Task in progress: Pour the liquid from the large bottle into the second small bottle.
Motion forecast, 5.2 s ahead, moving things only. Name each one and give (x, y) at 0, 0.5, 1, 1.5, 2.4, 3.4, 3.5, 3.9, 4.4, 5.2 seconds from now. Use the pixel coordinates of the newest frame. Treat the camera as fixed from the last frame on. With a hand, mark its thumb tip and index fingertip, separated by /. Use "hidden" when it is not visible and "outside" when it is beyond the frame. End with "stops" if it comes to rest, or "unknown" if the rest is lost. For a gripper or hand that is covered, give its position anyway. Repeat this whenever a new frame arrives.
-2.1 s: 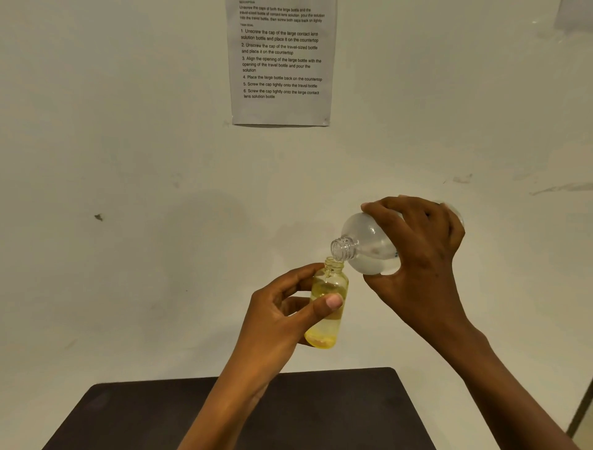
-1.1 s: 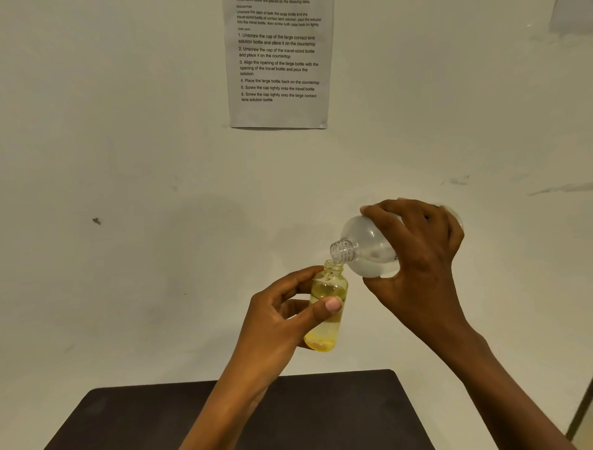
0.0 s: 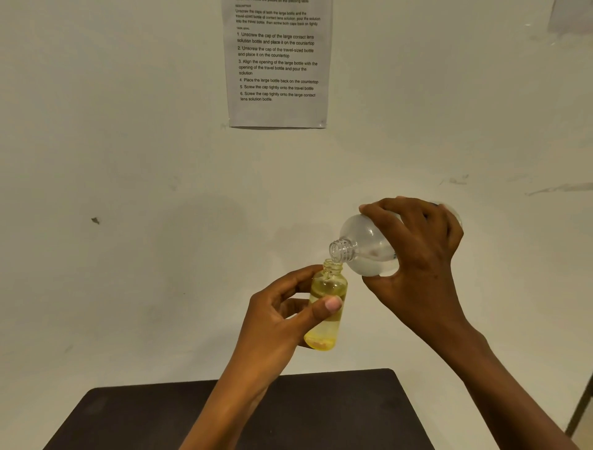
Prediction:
large clear solution bottle: (385, 241) (384, 242) (383, 242) (383, 243) (380, 246) (370, 275) (364, 293) (349, 377) outside outside
small yellow bottle: (325, 306) (323, 306) (321, 307) (321, 308) (320, 309) (313, 328) (310, 342) (292, 422) outside outside
left hand: (337, 300)/(329, 265) (334, 301)/(327, 266) (333, 302)/(327, 266) (334, 302)/(326, 264) (332, 303)/(325, 267) (329, 327)/(320, 294) (327, 343)/(319, 309) (311, 430)/(300, 395) outside outside
right hand: (356, 261)/(363, 208) (356, 262)/(363, 209) (354, 260)/(360, 208) (354, 263)/(360, 209) (351, 266)/(358, 213) (345, 294)/(351, 243) (342, 311)/(349, 262) (326, 399)/(340, 350) outside outside

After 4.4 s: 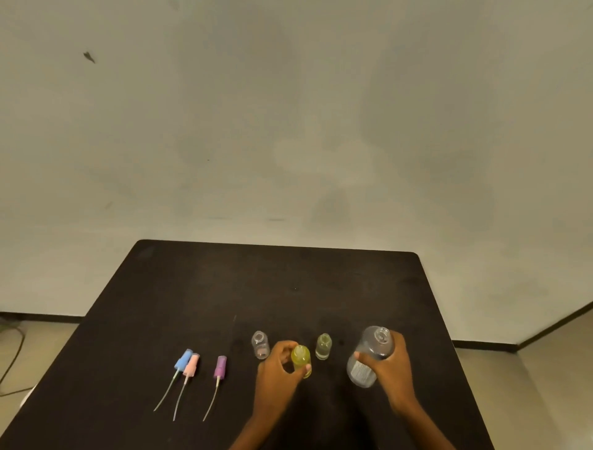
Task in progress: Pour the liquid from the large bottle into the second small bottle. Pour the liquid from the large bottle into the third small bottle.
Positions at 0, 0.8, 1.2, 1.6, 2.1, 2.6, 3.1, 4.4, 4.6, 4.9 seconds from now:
large clear solution bottle: (371, 355) (367, 349) (368, 350) (368, 348) (380, 312) (490, 123) (528, 45) (539, 31) stops
small yellow bottle: (301, 360) (297, 342) (300, 342) (300, 342) (300, 342) (300, 342) hidden hidden hidden hidden
small clear bottle with pinkish base: (260, 345) (260, 345) (260, 345) (259, 337) (287, 266) (382, 153) (403, 145) (410, 144) stops
left hand: (310, 370)/(302, 349) (304, 348)/(293, 325) (279, 343)/(252, 312) (269, 342)/(257, 335) (298, 268)/(288, 255) (398, 167)/(388, 140) (418, 161)/(412, 131) (420, 165)/(417, 129) (422, 163)/(418, 127) (423, 164)/(419, 133)
right hand: (354, 358)/(376, 331) (353, 362)/(370, 331) (354, 361)/(371, 329) (353, 361)/(376, 326) (358, 321)/(382, 282) (414, 166)/(499, 70) (439, 106)/outside (461, 96)/outside (462, 95)/outside (462, 94)/outside

